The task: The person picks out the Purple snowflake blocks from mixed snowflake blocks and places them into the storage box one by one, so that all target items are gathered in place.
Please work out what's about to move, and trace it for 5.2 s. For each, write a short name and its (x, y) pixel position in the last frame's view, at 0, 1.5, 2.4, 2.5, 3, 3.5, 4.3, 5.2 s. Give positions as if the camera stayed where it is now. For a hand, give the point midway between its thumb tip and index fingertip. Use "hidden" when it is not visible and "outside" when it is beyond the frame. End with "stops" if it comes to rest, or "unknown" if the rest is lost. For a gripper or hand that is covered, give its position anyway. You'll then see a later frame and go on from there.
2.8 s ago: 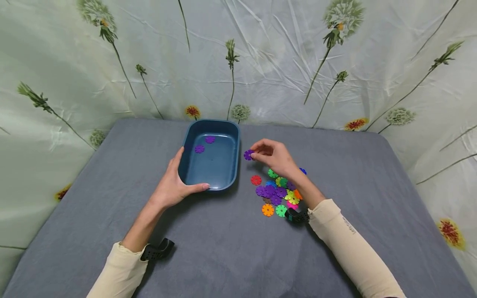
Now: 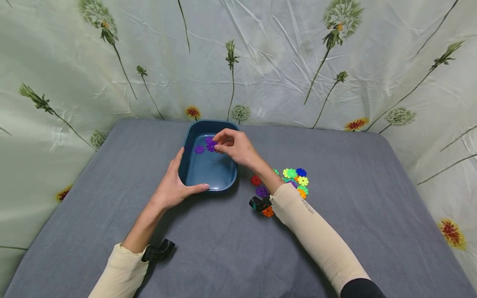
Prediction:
purple snowflake block: (212, 147) (203, 149) (200, 157) stops
right hand: (211, 144) (201, 148) (199, 155) (198, 155) (197, 153) (197, 156) (198, 148) (220, 139)

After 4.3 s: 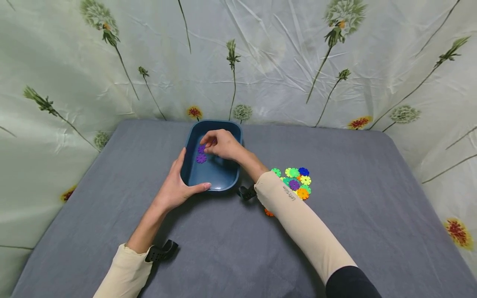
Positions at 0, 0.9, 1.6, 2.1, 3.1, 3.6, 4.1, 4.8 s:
right hand: (200, 148) (221, 139) (229, 142) (242, 145) (257, 164) (263, 176) (265, 185) (265, 187)

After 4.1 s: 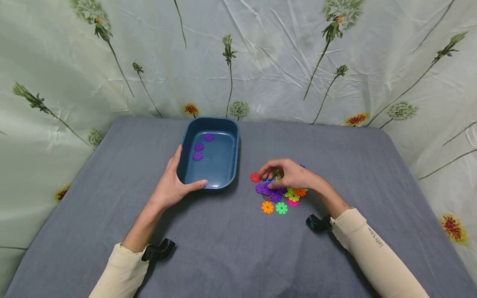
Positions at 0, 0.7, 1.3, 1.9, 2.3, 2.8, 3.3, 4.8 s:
purple snowflake block: (268, 189) (268, 188) (267, 187) (265, 173) (258, 163) (251, 154) (243, 151) (218, 150)
right hand: (262, 182) (263, 185) (264, 185) (263, 172) (257, 163) (251, 153) (242, 151) (216, 150)

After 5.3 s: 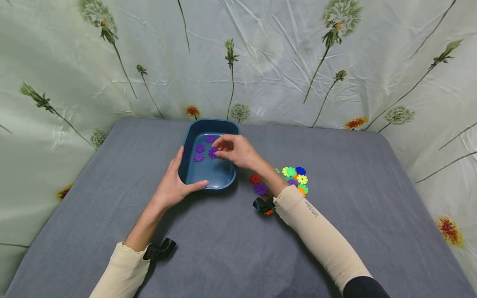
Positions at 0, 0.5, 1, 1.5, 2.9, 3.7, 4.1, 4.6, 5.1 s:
purple snowflake block: (213, 153) (207, 157) (203, 159) (201, 164) (198, 168) stops
right hand: (211, 153) (205, 156) (201, 159) (199, 163) (196, 157) (209, 148) (216, 146) (226, 146) (237, 150)

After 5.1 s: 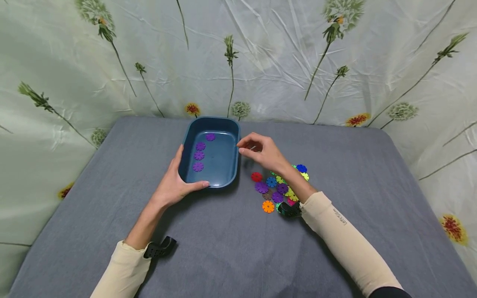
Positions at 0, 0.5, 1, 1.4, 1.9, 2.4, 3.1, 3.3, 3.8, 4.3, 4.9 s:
purple snowflake block: (261, 187) (261, 187) (261, 187) (261, 187) (261, 187) (261, 187) (261, 188) (261, 187) (260, 185) (260, 178) (255, 169)
right hand: (237, 149) (246, 153) (253, 160) (257, 167) (260, 177) (262, 185) (259, 188) (260, 189) (259, 183) (259, 175) (254, 168)

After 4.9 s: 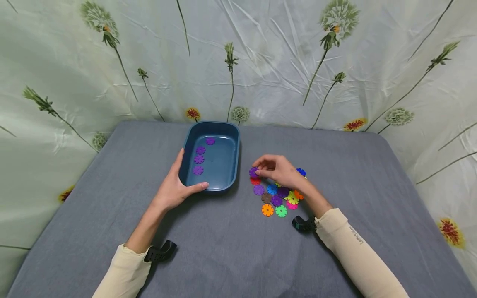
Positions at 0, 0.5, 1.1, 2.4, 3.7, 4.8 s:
purple snowflake block: (254, 172) (251, 168) (244, 163) (236, 155) (216, 153) (208, 159)
right hand: (253, 171) (250, 167) (243, 161) (235, 153) (215, 151) (206, 158)

